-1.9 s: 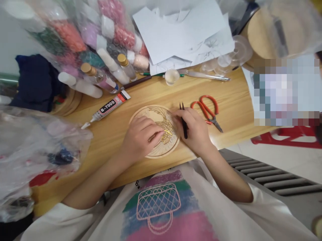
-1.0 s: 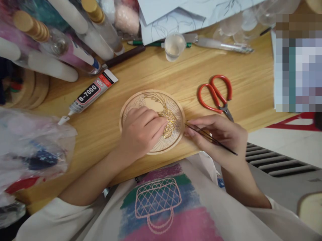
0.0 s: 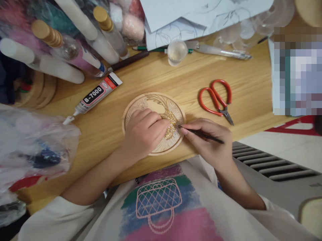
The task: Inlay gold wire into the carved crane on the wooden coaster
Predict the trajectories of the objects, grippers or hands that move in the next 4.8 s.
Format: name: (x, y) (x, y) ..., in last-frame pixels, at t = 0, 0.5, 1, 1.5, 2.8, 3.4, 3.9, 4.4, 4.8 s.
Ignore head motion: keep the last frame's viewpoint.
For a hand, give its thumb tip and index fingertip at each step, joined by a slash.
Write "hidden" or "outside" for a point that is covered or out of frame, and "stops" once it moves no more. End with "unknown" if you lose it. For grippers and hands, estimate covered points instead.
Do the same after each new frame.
black tweezers: (200, 134) (199, 133) (199, 134) (202, 132) (179, 101) (185, 112) (181, 116) stops
thin gold wire strand: (174, 124) (173, 124) (175, 124) (176, 124) (154, 107) (156, 113) stops
left hand: (168, 123)/(165, 129) (168, 124)/(167, 127) (169, 126)/(172, 127) (171, 126)/(172, 127) (149, 114)/(153, 111) (152, 116)/(150, 117) stops
right hand: (182, 131)/(182, 131) (182, 130)/(181, 130) (181, 130)/(181, 131) (184, 129)/(184, 129) (158, 109)/(164, 101) (165, 117)/(167, 115) stops

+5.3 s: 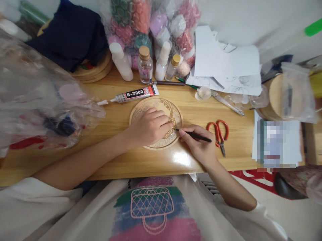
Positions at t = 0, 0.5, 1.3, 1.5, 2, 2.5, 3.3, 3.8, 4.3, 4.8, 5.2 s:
black tweezers: (193, 135) (192, 136) (194, 136) (195, 136) (192, 138) (189, 143) (193, 141) (192, 139) stops
left hand: (172, 126)/(168, 127) (171, 127)/(167, 129) (172, 129)/(166, 130) (172, 128)/(167, 130) (172, 129)/(167, 130) (168, 126)/(170, 127) (171, 128)/(168, 129) (172, 128)/(167, 129) (172, 128)/(165, 130) (171, 128)/(167, 131) (171, 130)/(166, 133)

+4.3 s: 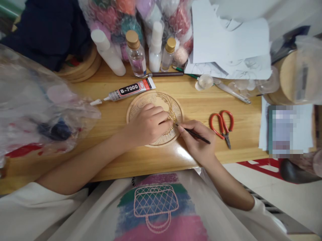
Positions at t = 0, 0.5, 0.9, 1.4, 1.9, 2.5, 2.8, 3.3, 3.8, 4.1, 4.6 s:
black tweezers: (193, 133) (192, 133) (192, 134) (192, 135) (193, 133) (193, 135) (198, 142) (201, 143) (203, 139) (205, 138) (196, 133)
thin gold wire strand: (174, 123) (174, 123) (173, 123) (174, 123) (174, 123) (174, 124) (177, 127) (178, 128) (178, 126) (179, 131) (179, 132)
left hand: (172, 123)/(165, 126) (171, 124)/(167, 126) (171, 126)/(166, 129) (170, 122)/(169, 123) (171, 123)/(165, 125) (171, 123)/(166, 126) (173, 127)/(170, 126) (175, 126)/(168, 128) (177, 128)/(178, 121) (179, 134)/(184, 128) (182, 134)/(184, 130)
right hand: (179, 129)/(178, 130) (179, 129)/(178, 131) (180, 128)/(178, 131) (179, 130)/(176, 131) (179, 130)/(177, 130) (179, 131)/(177, 132) (182, 137)/(179, 137) (182, 136)/(181, 137) (184, 135)/(184, 134) (187, 135)/(188, 136) (193, 131)/(193, 137)

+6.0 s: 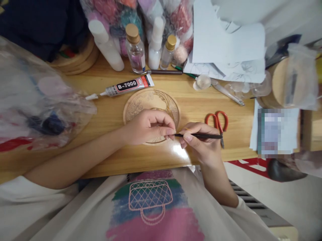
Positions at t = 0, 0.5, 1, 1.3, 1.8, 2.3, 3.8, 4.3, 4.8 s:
black tweezers: (198, 135) (199, 136) (204, 134) (228, 133) (233, 138) (223, 140) (215, 135) (213, 136) (212, 136)
thin gold wire strand: (174, 135) (173, 133) (185, 133) (205, 130) (212, 133) (202, 135) (191, 127) stops
left hand: (183, 135)/(172, 136) (180, 133)/(172, 133) (185, 134)/(185, 131) (206, 137)/(210, 128) (211, 143)/(212, 136) (193, 139)/(202, 138) (188, 130)/(192, 134) (189, 131)/(193, 135) (187, 131)/(190, 136)
right hand: (183, 136)/(185, 136) (181, 134)/(183, 137) (197, 134)/(196, 137) (219, 131)/(216, 137) (225, 136)/(222, 140) (215, 140)/(212, 143) (200, 132)/(201, 133) (199, 133)/(200, 134) (197, 132)/(198, 133)

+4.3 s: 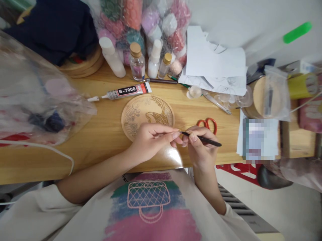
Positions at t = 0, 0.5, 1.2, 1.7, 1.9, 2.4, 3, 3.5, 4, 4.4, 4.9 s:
black tweezers: (201, 139) (200, 139) (202, 140) (203, 142) (203, 142) (205, 142) (204, 142) (204, 142) (198, 130) (198, 124) (191, 123)
thin gold wire strand: (182, 131) (182, 131) (184, 130) (184, 130) (184, 131) (183, 133) (182, 134) (182, 134) (176, 120) (173, 117) (174, 120)
left hand: (180, 134)/(183, 138) (179, 134)/(181, 138) (180, 136)/(183, 137) (179, 136)/(183, 137) (178, 137)/(182, 138) (179, 137)/(183, 138) (180, 137)/(182, 138) (180, 136)/(181, 138) (180, 126)/(175, 128) (178, 123)/(172, 129) (170, 120)/(173, 121)
right hand: (189, 136)/(190, 137) (187, 135)/(188, 136) (189, 137)/(190, 136) (188, 137)/(188, 137) (189, 138)/(189, 138) (193, 137)/(192, 137) (189, 138)/(190, 137) (190, 137)/(190, 136) (180, 124)/(174, 124) (172, 122)/(170, 123) (170, 122)/(169, 126)

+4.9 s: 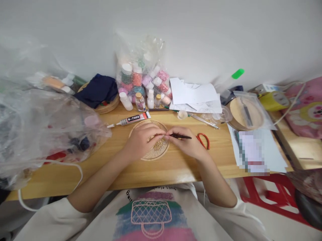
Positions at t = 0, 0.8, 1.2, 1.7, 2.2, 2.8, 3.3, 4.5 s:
black tweezers: (180, 136) (177, 134) (175, 137) (174, 138) (172, 139) (171, 140) (174, 140) (171, 138)
thin gold wire strand: (167, 135) (162, 134) (161, 136) stops
left hand: (163, 135)/(166, 135) (159, 134)/(161, 134) (158, 134)/(159, 135) (158, 138)/(158, 140) (159, 139)/(160, 140) (158, 139)/(161, 141) stops

